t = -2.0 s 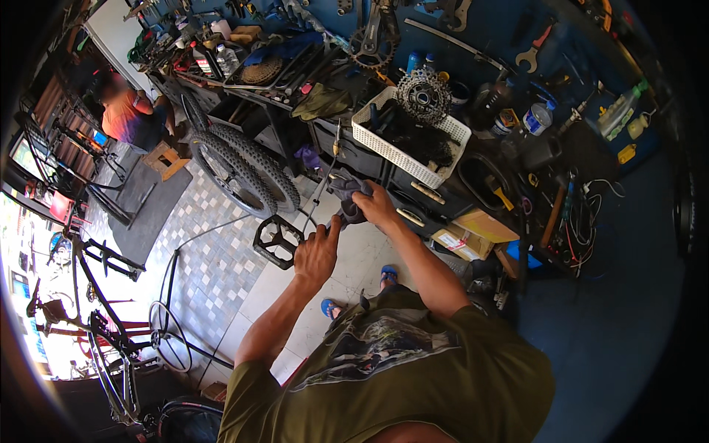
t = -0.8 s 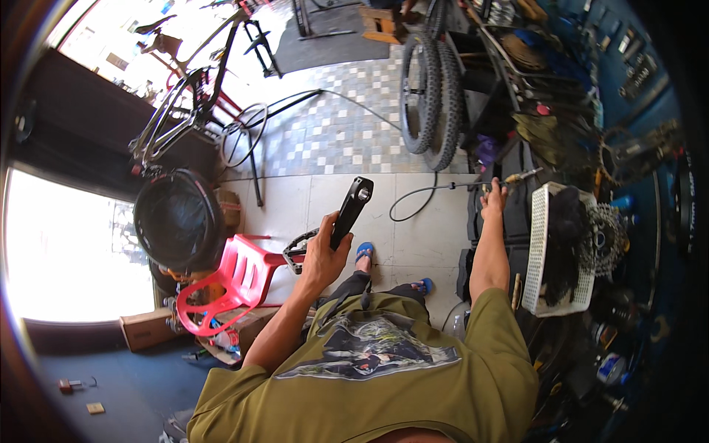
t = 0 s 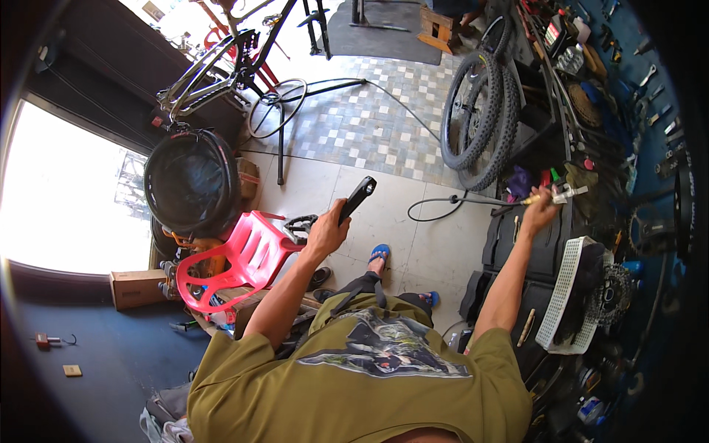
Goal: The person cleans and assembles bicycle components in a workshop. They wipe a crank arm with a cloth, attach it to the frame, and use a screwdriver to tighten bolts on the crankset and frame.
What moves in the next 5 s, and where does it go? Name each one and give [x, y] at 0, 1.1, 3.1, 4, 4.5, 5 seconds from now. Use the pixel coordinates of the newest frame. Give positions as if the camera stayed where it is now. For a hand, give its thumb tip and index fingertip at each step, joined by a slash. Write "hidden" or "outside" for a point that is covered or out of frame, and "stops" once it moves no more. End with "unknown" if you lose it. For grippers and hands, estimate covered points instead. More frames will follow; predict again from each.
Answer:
black crank arm with pedal: [348, 208] [339, 190] [338, 188] [343, 184] [352, 184] [352, 184]
air blow gun with hose: [551, 197] [390, 186] [389, 184] [386, 181] [397, 181] [390, 174]
left hand: [349, 220]/[343, 200] [336, 202]/[334, 186] [323, 198]/[340, 180] [340, 198]/[342, 178] [347, 197]/[349, 175] [353, 198]/[354, 180]
right hand: [546, 190]/[548, 185] [368, 187]/[382, 191] [381, 185]/[382, 187] [369, 180]/[382, 184] [378, 179]/[391, 181] [370, 179]/[385, 182]

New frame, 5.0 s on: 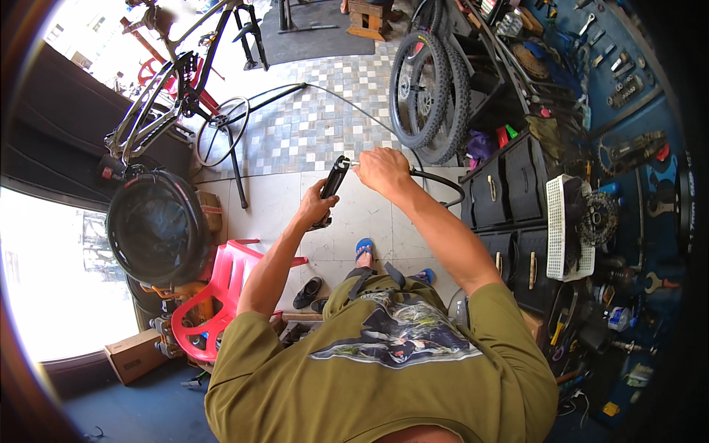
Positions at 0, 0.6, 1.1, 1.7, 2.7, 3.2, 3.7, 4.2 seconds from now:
black crank arm with pedal: [331, 186] [317, 185] [330, 186] [328, 180] [372, 145] [344, 136] [308, 130] [245, 103]
air blow gun with hose: [372, 165] [362, 202] [363, 187] [372, 155] [526, 186] [526, 198] hidden hidden
left hand: [336, 199]/[331, 181] [313, 180]/[319, 176] [325, 179]/[335, 178] [322, 156]/[349, 178] [370, 127]/[382, 155] [333, 124]/[350, 144] [316, 138]/[304, 137] [249, 111]/[246, 108]
right hand: [354, 175]/[369, 174] [347, 201]/[357, 198] [351, 182]/[363, 183] [354, 163]/[365, 164] [526, 172]/[527, 171] [485, 181]/[483, 188] [320, 132]/[320, 132] [238, 103]/[236, 112]

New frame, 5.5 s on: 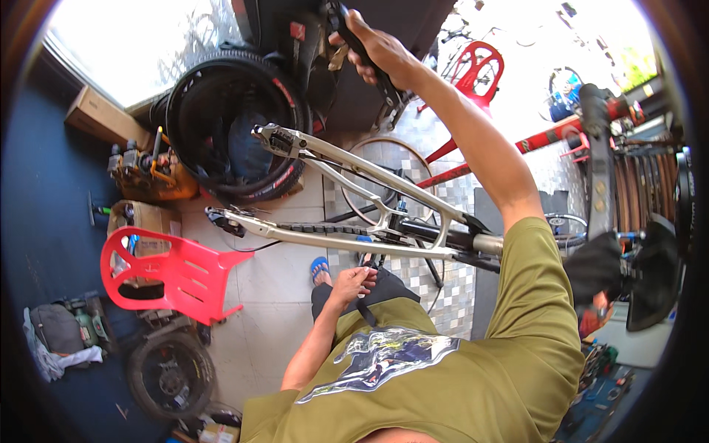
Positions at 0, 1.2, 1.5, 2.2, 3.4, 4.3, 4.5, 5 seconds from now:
black crank arm with pedal: [361, 51] [420, 193] [419, 192] [418, 199] [420, 167] [420, 167] [420, 167] [412, 191]
crankset with chainring and pedal: [368, 253] [383, 262] [383, 258] [383, 247] [385, 230] [385, 223] [387, 218] [381, 210]
left hand: [367, 268]/[375, 273] [368, 270]/[361, 264] [362, 268]/[356, 263] [363, 266]/[358, 262] [371, 274]/[366, 266] [374, 275]/[367, 267] [374, 270]/[370, 263] [356, 268]/[347, 261]
right hand: [350, 23]/[335, 47] [412, 210]/[410, 214] [408, 214]/[405, 213] [404, 215]/[403, 218] [398, 171]/[388, 178] [380, 173]/[371, 168] [369, 197]/[363, 188] [405, 218]/[402, 220]

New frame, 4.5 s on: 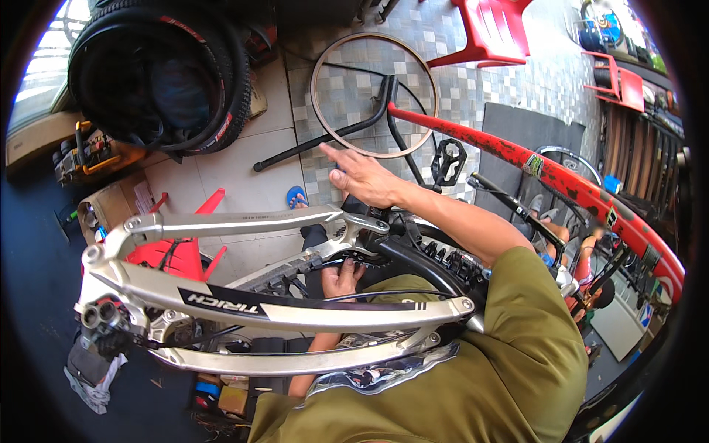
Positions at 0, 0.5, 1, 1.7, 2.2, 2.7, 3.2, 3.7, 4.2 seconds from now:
black crank arm with pedal: [425, 186] [397, 199] [399, 201] [399, 199] [399, 199] [391, 196] [392, 193] [419, 228] hidden
crankset with chainring and pedal: [350, 260] [318, 287] [314, 296] [310, 293] [312, 291] [336, 276] [326, 286] [291, 310] [366, 341]
left hand: [348, 256]/[343, 242] [324, 256]/[314, 240] [318, 258]/[309, 240] [321, 258]/[308, 240] [319, 253]/[309, 238] [351, 256]/[342, 241] [353, 255]/[353, 252] [311, 266]/[305, 256] [262, 246]/[258, 237]
right hand: [333, 175]/[326, 146] [388, 198]/[386, 187] [388, 200]/[383, 186] [387, 200]/[383, 186] [385, 202]/[380, 188] [381, 200]/[373, 187] [379, 199]/[373, 187] [324, 96]/[328, 76] [461, 335]/[476, 311]

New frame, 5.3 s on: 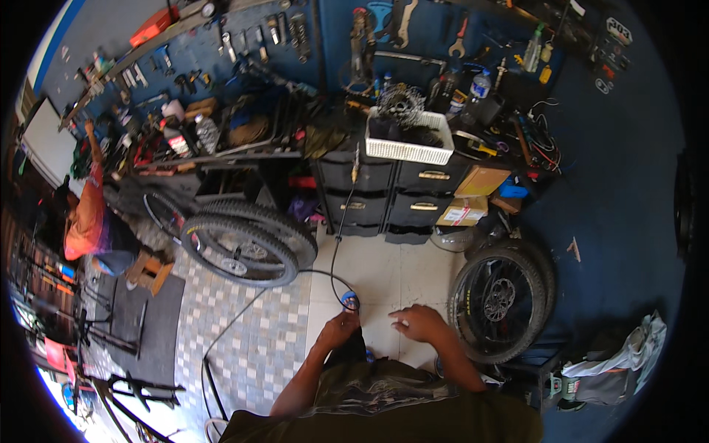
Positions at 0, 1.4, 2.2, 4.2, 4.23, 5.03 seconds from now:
dark grey cloth: [384, 127] [384, 127] [380, 129] [417, 113] stops
left hand: [357, 323]/[352, 317] [352, 229]/[348, 228] [381, 220]/[373, 219] [366, 240]/[358, 242] [366, 240]/[358, 242] [368, 232]/[359, 234]
right hand: [394, 327]/[391, 317] [410, 176]/[407, 170] [390, 140]/[383, 119] [419, 91]/[418, 98] stops

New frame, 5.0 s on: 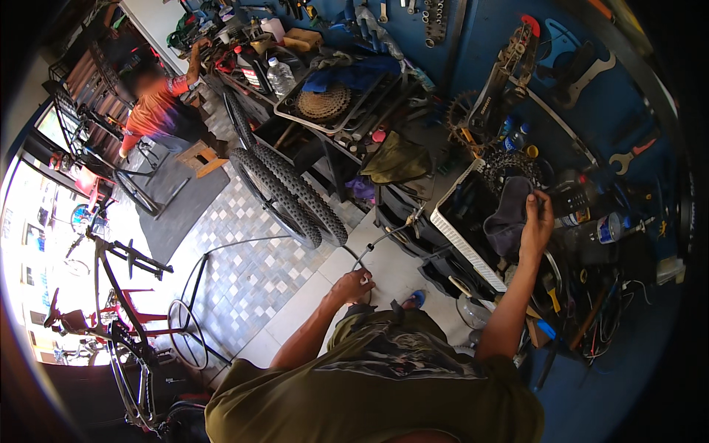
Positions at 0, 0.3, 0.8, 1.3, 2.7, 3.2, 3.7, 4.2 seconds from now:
dark grey cloth: [507, 219] [506, 218] [505, 219] [501, 220] [499, 225] [495, 224] [494, 228] [492, 230]
right hand: [532, 195]/[529, 194] [530, 193]/[527, 192] [531, 198]/[525, 200] [523, 198]/[518, 202] [520, 202]/[516, 207] [515, 203]/[512, 207] [514, 205]/[510, 209] [511, 207]/[509, 211]

